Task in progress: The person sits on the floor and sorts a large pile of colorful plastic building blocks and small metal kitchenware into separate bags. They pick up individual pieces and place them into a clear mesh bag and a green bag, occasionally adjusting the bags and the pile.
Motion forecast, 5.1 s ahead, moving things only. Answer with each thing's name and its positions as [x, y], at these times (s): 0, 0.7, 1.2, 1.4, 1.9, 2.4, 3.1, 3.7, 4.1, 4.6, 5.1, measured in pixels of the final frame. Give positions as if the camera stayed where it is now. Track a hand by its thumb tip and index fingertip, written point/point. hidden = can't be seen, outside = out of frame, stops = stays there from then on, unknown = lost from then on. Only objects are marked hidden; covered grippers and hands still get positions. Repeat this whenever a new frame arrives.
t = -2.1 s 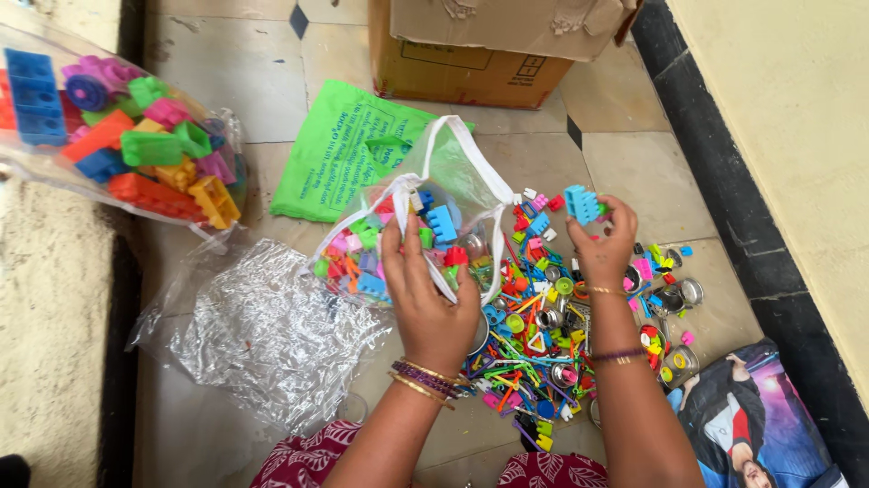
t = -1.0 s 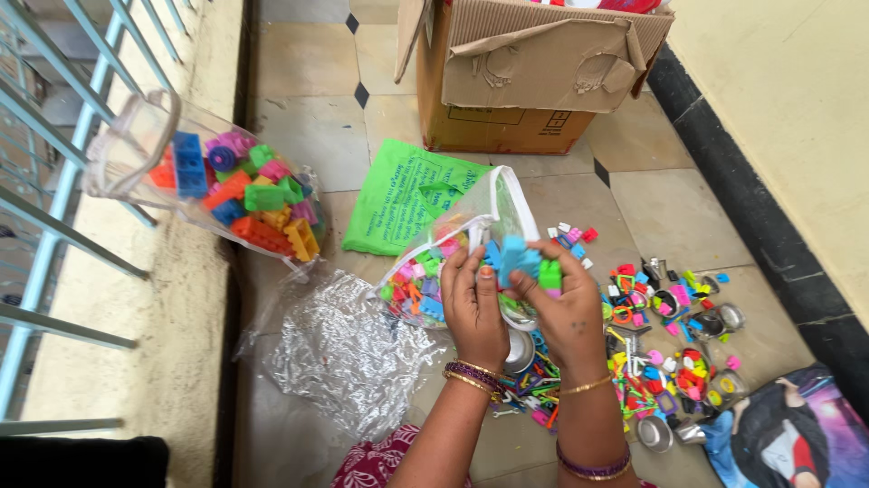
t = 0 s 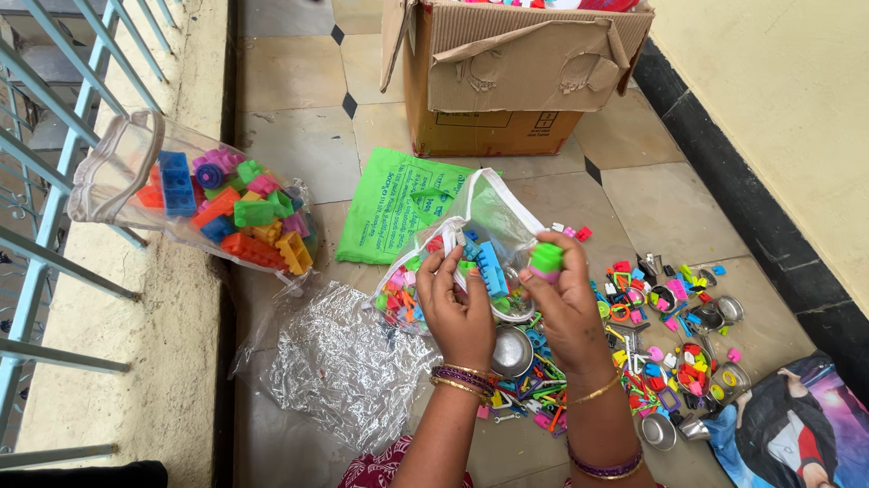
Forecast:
clear mesh zip bag with white trim: [455, 251] [457, 247] [467, 248] [476, 253] [471, 247] [469, 243] [471, 245] [473, 240] [470, 240] [470, 248] [468, 248]
small green block: [546, 256] [481, 263] [484, 273] [484, 273] [484, 273] [484, 273] hidden hidden hidden hidden hidden
small pink block: [543, 274] [498, 267] [494, 248] stops
light blue block: [571, 253] [571, 253] [571, 253] [571, 253] [571, 253] [596, 229] [470, 252] stops
small pink block: hidden hidden hidden hidden hidden [569, 231] [569, 231] [569, 231] [571, 240] [552, 196] [492, 255]
small red block: [584, 233] [584, 233] [584, 233] [584, 233] [584, 233] [584, 233] [584, 233] [584, 233] [576, 218] [561, 189] [473, 231]
left hand: [475, 275]/[462, 253] [490, 263]/[479, 259] [497, 275]/[466, 252] [481, 284]/[459, 248] [475, 285]/[456, 241] [476, 281]/[455, 235] [478, 285]/[455, 237] [480, 284]/[461, 238] [483, 283]/[462, 238] [482, 290]/[455, 241] [480, 289]/[450, 239]
right hand: [525, 273]/[542, 238] [498, 277]/[502, 255] [514, 273]/[524, 235] [532, 274]/[540, 252] [576, 267]/[579, 246] [585, 233]/[599, 214] [569, 233]/[581, 216] [608, 245]/[598, 228] [572, 248]/[569, 236] [546, 210]/[559, 189] [551, 245]/[553, 236]

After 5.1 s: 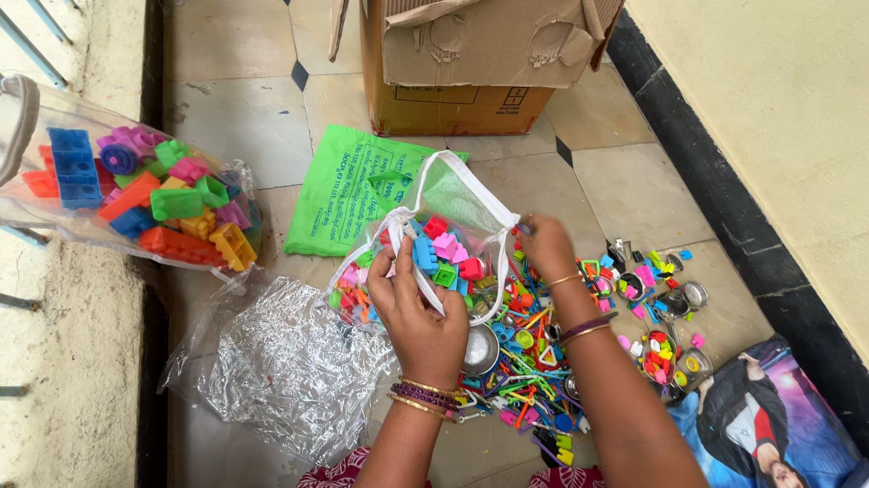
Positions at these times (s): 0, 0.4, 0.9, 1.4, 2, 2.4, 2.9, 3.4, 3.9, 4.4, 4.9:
clear mesh zip bag with white trim: [424, 247] [425, 237] [433, 240] [438, 233] [432, 243] [435, 239] [447, 237] [442, 229] [439, 235] [434, 246] [422, 247]
small blue square block: hidden hidden hidden hidden [593, 245] [584, 221] hidden hidden hidden hidden hidden
pink and blue blocks: hidden hidden [653, 267] [653, 267] [653, 267] [653, 267] [642, 261] [635, 257] [629, 254] [568, 262] [454, 249]
right hand: [518, 230]/[520, 220] [526, 213]/[529, 204] [549, 215]/[563, 196] [584, 260]/[585, 254] [597, 256]/[602, 246] [590, 234]/[598, 215] [609, 218]/[615, 210] [630, 268]/[636, 261] [641, 253]/[644, 252] [591, 268]/[583, 258] [447, 266]/[467, 233]

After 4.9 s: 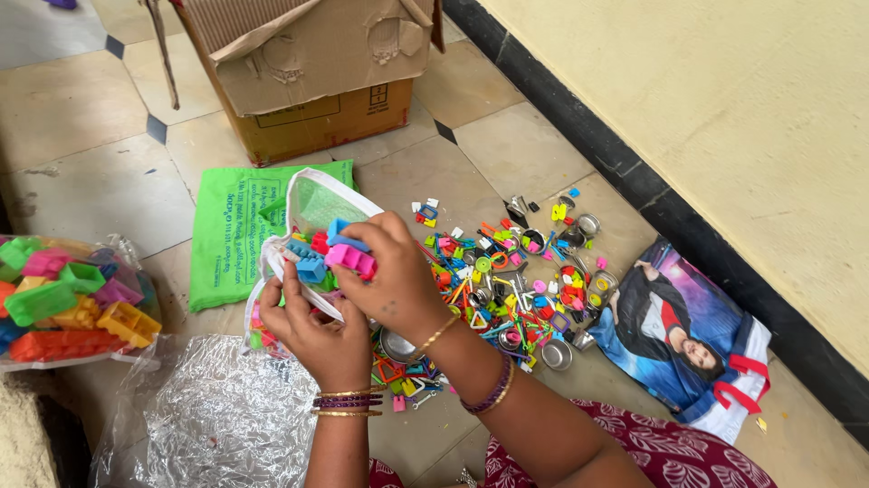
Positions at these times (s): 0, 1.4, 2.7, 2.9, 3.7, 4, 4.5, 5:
clear mesh zip bag with white trim: [315, 258] [327, 254] [324, 261] [326, 259] [328, 261] [325, 269] [371, 279] [545, 300]
printed tote bag with red handles: [679, 336] [679, 336] [684, 323] [699, 318] [522, 281] [528, 284] [531, 266] [611, 297]
pink and blue blocks: [349, 251] [351, 278] [351, 278] [351, 278] [351, 278] [351, 278] [351, 278] hidden
left hand: [339, 298]/[286, 262] [317, 300]/[264, 259] [341, 314]/[270, 274] [340, 314]/[276, 270] [342, 314]/[275, 272] [349, 315]/[272, 279] [372, 326]/[296, 260] [516, 336]/[488, 249]
right hand: [338, 268]/[347, 233] [510, 303]/[515, 282] [656, 344]/[670, 340] [676, 318]/[701, 315] [549, 337]/[538, 334] [459, 317]/[470, 284] [541, 287]/[540, 260] [563, 323]/[556, 284]

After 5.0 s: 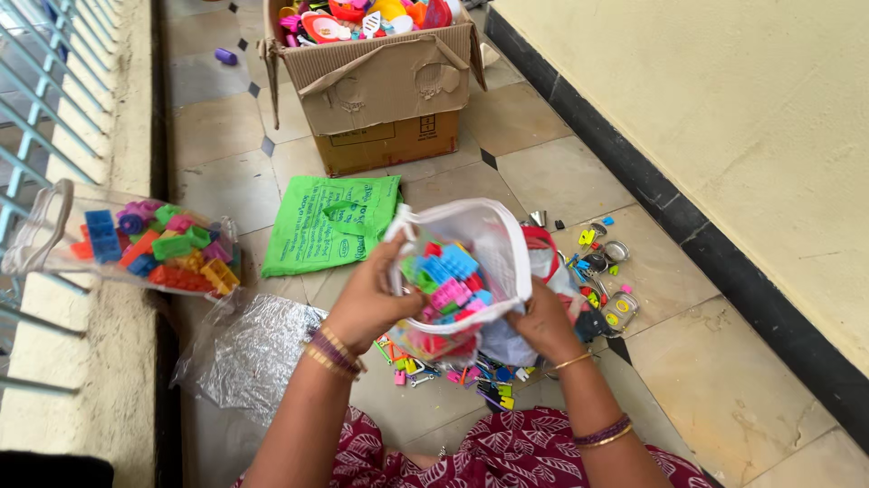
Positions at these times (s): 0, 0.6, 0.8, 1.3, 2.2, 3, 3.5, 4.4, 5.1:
clear mesh zip bag with white trim: [455, 278] [537, 307] [529, 310] [502, 311] [490, 311] [490, 302] [494, 299] [459, 288] [459, 288]
printed tote bag with red handles: [543, 291] [609, 260] [626, 256] [632, 258] [607, 222] [563, 194] [544, 182] [538, 213] [527, 192]
left hand: [421, 301]/[415, 236] [524, 292]/[517, 261] [546, 280]/[539, 263] [549, 287]/[547, 278] [521, 253]/[522, 243] [488, 236]/[488, 230] [490, 239]/[485, 226] [469, 232]/[457, 230] [441, 246]/[446, 233]
right hand: [507, 315]/[502, 280] [598, 300]/[569, 252] [597, 302]/[564, 256] [581, 314]/[547, 273] [573, 314]/[541, 277] [547, 295]/[569, 271] [567, 292]/[580, 276] [542, 289]/[547, 266] [535, 293]/[538, 281]

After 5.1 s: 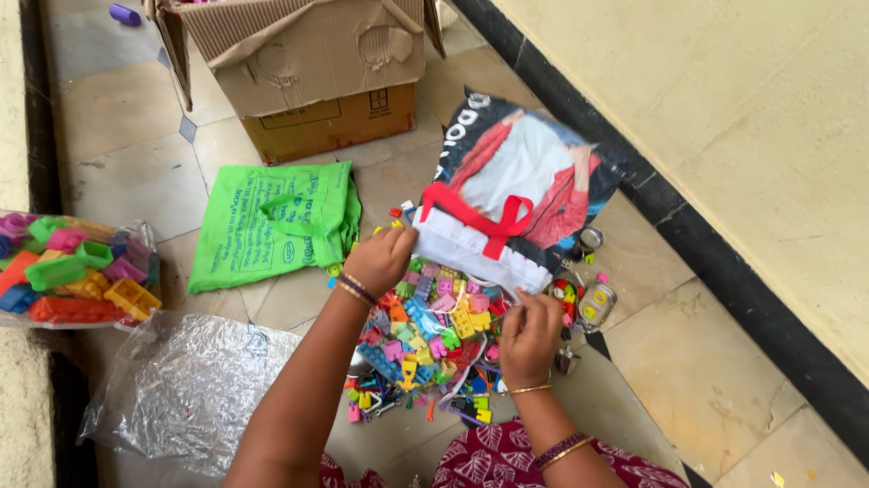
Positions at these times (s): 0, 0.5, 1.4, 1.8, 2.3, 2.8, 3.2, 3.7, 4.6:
clear mesh zip bag with white trim: [428, 328] [428, 328] [384, 346] [408, 356] [527, 282] [519, 237] [573, 264] [579, 231] [541, 279]
printed tote bag with red handles: [509, 190] [498, 207] [525, 217] [509, 208] [557, 235] [540, 262] [469, 265] [494, 306] [468, 283]
left hand: [407, 250]/[413, 235] [386, 295]/[389, 271] [371, 361]/[309, 298] [399, 328]/[362, 332] [421, 236]/[413, 203] [431, 207]/[460, 209] [463, 222]/[450, 218] [460, 239]/[470, 205] [457, 256]/[442, 210]
right hand: [517, 307]/[520, 292] [491, 336]/[489, 325] [486, 309]/[514, 294] [476, 303]/[503, 274] [548, 268]/[518, 247] [523, 280]/[481, 279] [550, 268]/[547, 236] [547, 278]/[557, 237] [506, 277]/[571, 213]

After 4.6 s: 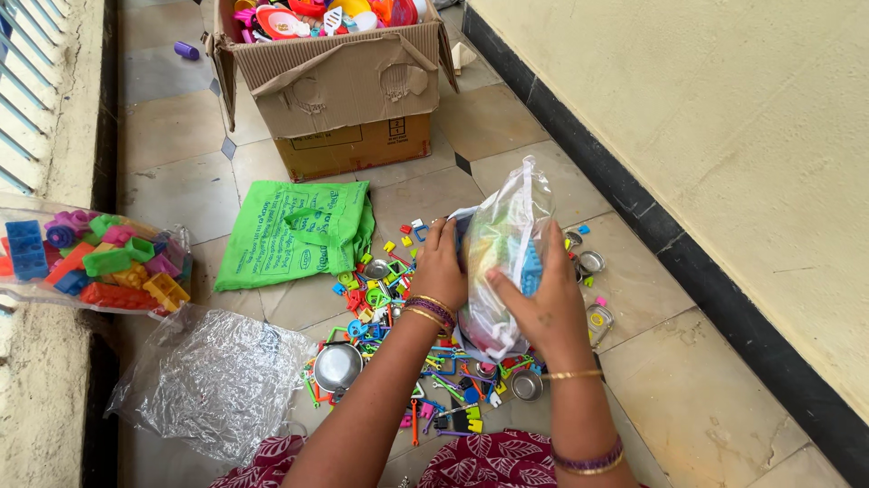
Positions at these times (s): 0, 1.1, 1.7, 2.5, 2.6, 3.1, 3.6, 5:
clear mesh zip bag with white trim: [505, 258] [486, 173] [479, 126] [604, 127] [622, 166] [631, 238] [624, 244] [213, 214]
printed tote bag with red handles: [468, 285] [473, 288] [465, 290] [475, 238] [480, 232] [227, 146] [201, 204] [101, 219]
left hand: [460, 260]/[449, 218] [445, 279]/[432, 237] [448, 289]/[418, 240] [488, 251]/[479, 246] [483, 224]/[468, 216] [174, 131]/[173, 128] [196, 237]/[151, 221] [208, 272]/[201, 243]
right hand: [496, 274]/[557, 222] [509, 94]/[515, 110] outside [673, 127]/[668, 131] [679, 180]/[674, 183] [713, 292]/[703, 294] [692, 288]/[681, 289] [341, 403]/[332, 361]

